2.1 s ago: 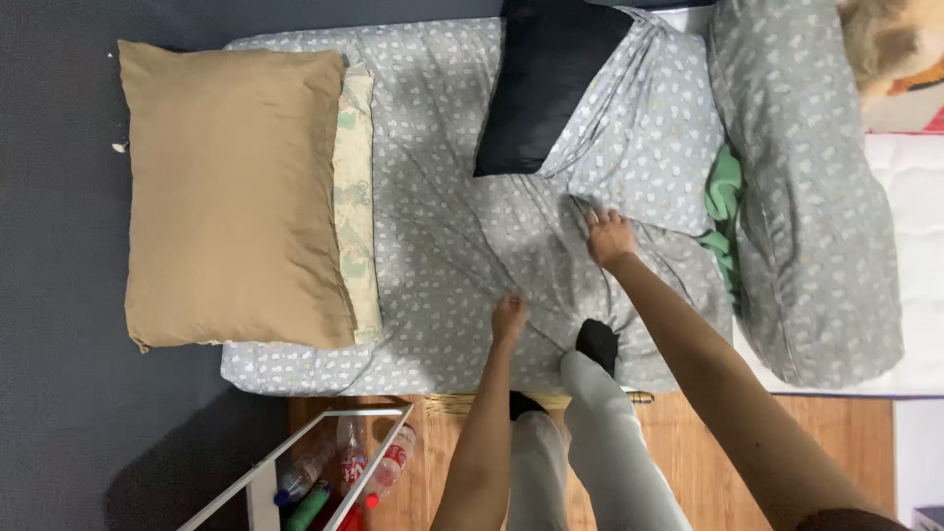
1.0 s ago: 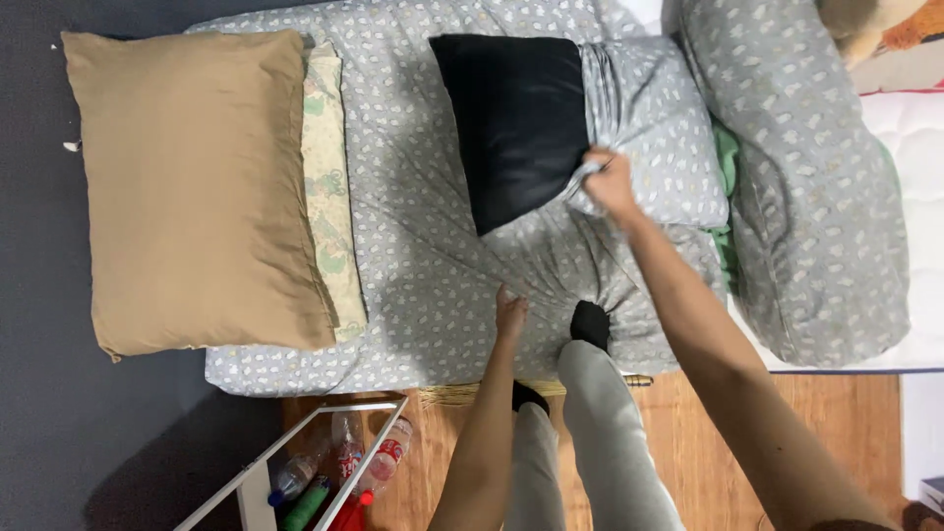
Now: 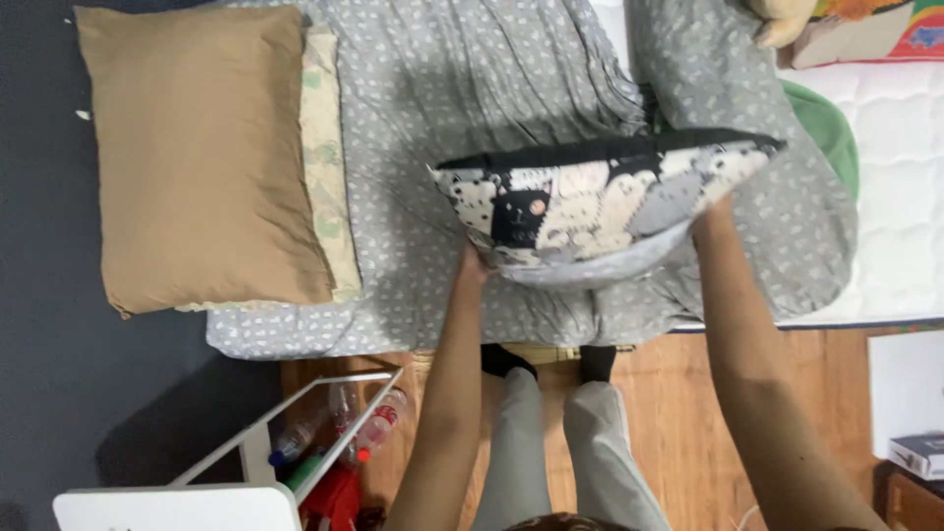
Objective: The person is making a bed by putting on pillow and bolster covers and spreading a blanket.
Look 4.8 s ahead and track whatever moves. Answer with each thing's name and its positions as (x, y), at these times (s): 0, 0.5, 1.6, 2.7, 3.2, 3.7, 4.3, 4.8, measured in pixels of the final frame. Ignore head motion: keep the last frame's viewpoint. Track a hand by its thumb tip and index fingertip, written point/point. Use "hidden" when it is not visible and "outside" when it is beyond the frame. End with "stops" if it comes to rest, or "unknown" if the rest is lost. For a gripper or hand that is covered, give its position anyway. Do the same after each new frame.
black cat-print pillow in grey patterned pillowcase: (590, 209) (582, 216) (623, 250) (626, 270) (614, 268) (608, 264) (590, 260) (575, 252)
left hand: (465, 225)/(487, 225) (458, 241)/(480, 250) (480, 282)/(476, 276) (487, 290)/(477, 288) (493, 299)/(478, 291) (503, 302)/(484, 292) (499, 302)/(485, 247) (509, 308)/(490, 271)
right hand: (707, 152)/(694, 139) (731, 186)/(744, 158) (546, 343)/(532, 284) (544, 328)/(512, 293) (507, 312)/(500, 293) (520, 328)/(505, 272) (513, 306)/(499, 255) (565, 185)/(571, 178)

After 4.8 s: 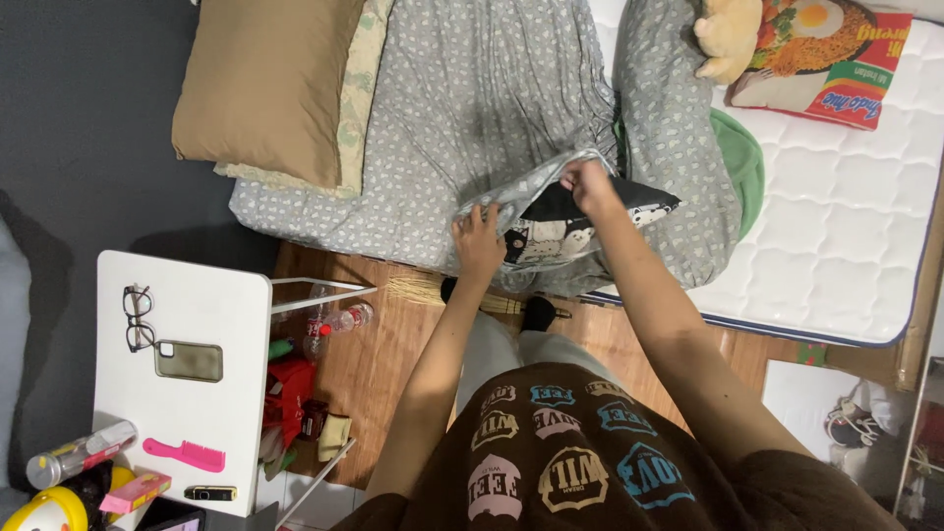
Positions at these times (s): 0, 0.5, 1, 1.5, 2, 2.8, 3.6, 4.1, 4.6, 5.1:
black cat-print pillow in grey patterned pillowcase: (561, 218) (561, 212) (579, 203) (569, 201) (558, 214) (565, 218) (564, 227) (574, 254) (550, 203) (495, 152)
left hand: (503, 239)/(496, 205) (600, 233)/(601, 192) (588, 214)/(586, 192) (522, 226)/(507, 205) (476, 258)/(481, 252) (486, 265)/(477, 247) (507, 269)/(481, 227) (481, 279)/(463, 250) (423, 224)/(422, 222) (354, 118)/(342, 126)
right hand: (567, 169)/(572, 165) (624, 151)/(609, 153) (717, 180)/(700, 179) (638, 225)/(634, 220) (545, 262)/(559, 260) (587, 267)/(599, 235) (585, 298)/(581, 270) (699, 253)/(708, 246) (717, 160)/(725, 160) (631, 61)/(644, 60)

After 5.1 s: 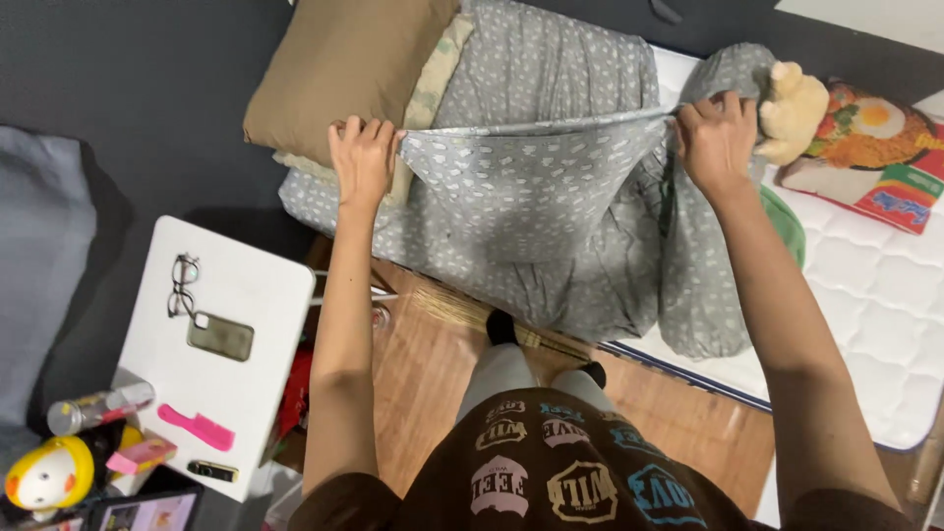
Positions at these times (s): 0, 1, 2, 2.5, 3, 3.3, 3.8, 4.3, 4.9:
black cat-print pillow in grey patterned pillowcase: (528, 184) (540, 251) (565, 264) (553, 264) (533, 226) (530, 221) (527, 229) stops
left hand: (401, 130)/(388, 136) (572, 372)/(581, 366) (478, 263)/(455, 237) (458, 270)/(450, 271) (428, 282)/(424, 288) (443, 264)/(427, 259) (481, 238)/(475, 218) (484, 232)/(477, 215) (459, 264)/(440, 251)
right hand: (675, 124)/(688, 125) (678, 222)/(681, 227) (605, 276)/(626, 291) (617, 265)/(622, 273) (626, 211)/(638, 223) (577, 228)/(589, 209) (495, 236)/(496, 212) (487, 229)/(491, 207) (577, 265)/(597, 259)

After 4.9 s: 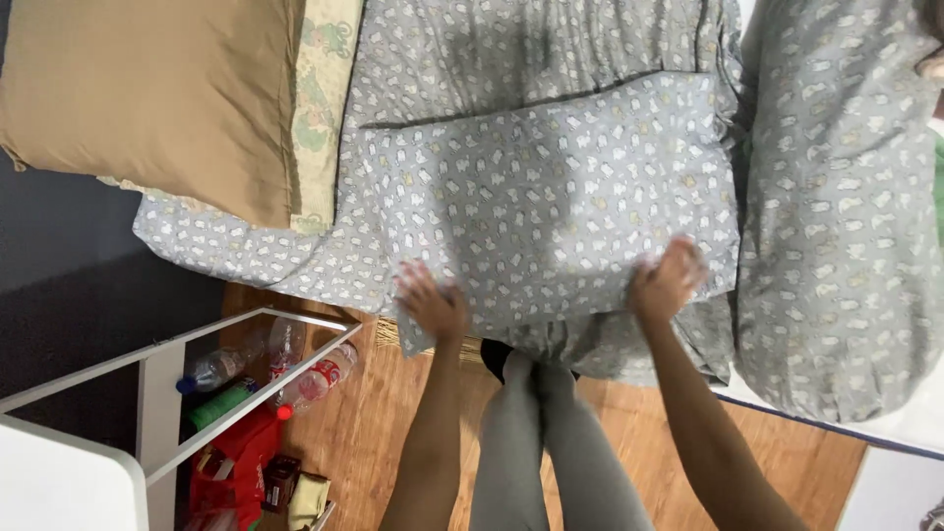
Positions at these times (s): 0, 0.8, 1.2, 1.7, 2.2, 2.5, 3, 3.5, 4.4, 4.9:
black cat-print pillow in grey patterned pillowcase: (553, 204) (553, 204) (553, 204) (553, 204) (547, 217) (556, 206) (542, 208) (538, 272) (517, 260) (523, 284)
left hand: (447, 274)/(413, 258) (464, 197)/(433, 166) (409, 266)/(378, 253) (457, 291)/(436, 270) (393, 286)/(391, 281) (409, 256)/(400, 269) (372, 267)/(396, 277) (411, 361)/(399, 358) (407, 303)/(391, 304) (409, 305)/(398, 322)
right hand: (648, 252)/(683, 235) (604, 153)/(630, 120) (706, 242)/(736, 224) (623, 252)/(651, 222) (651, 300)/(645, 303) (659, 255)/(625, 255) (692, 211)/(655, 202) (661, 327)/(665, 326) (612, 237)/(661, 231) (619, 240)/(656, 229)

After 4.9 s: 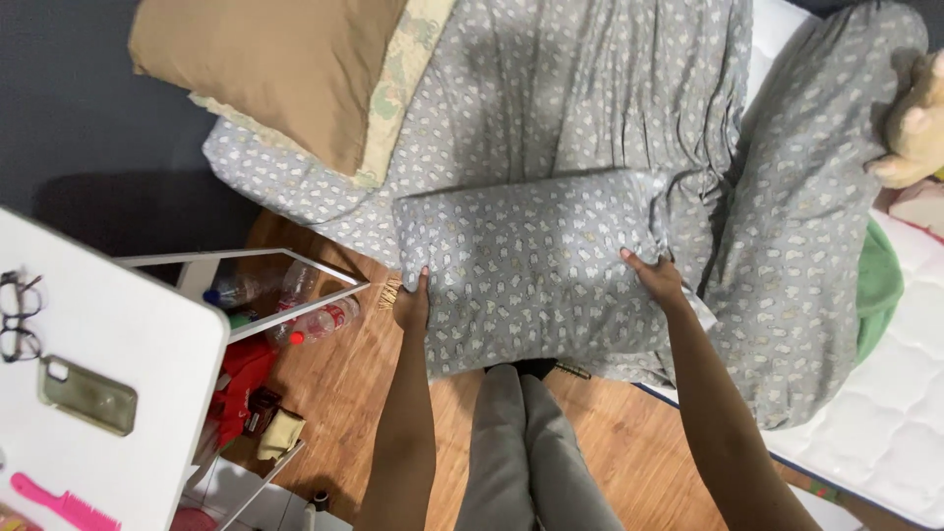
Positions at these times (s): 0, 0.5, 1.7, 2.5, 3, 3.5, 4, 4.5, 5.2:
black cat-print pillow in grey patterned pillowcase: (538, 270) (552, 296) (456, 133) outside outside outside outside outside outside
left hand: (426, 270)/(409, 286) (430, 290)/(418, 310) (259, 182)/(257, 204) (149, 67)/(195, 106) outside/(211, 19) outside/(211, 9) (233, 11)/(242, 58) outside/(209, 37) outside
right hand: (622, 255)/(651, 256) (648, 251)/(676, 265) (635, 21)/(660, 40) outside outside outside outside outside outside

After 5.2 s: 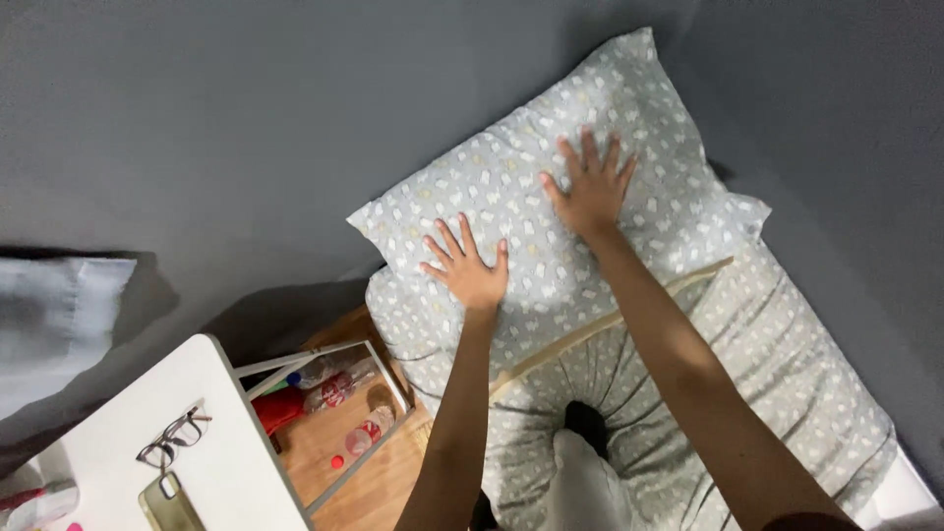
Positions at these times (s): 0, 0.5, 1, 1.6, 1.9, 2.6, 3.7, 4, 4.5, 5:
black cat-print pillow in grey patterned pillowcase: (543, 207) (544, 208) (552, 193) (431, 159) stops
left hand: (503, 241)/(459, 215) (441, 286)/(405, 282) (476, 348)/(484, 364) (488, 363)/(465, 336) (480, 383)/(482, 352) (409, 494)/(413, 480) outside outside outside outside
right hand: (544, 175)/(565, 135) (691, 153)/(717, 147) (759, 192)/(755, 203) (624, 296)/(616, 288) (585, 368)/(582, 361) outside outside outside outside outside

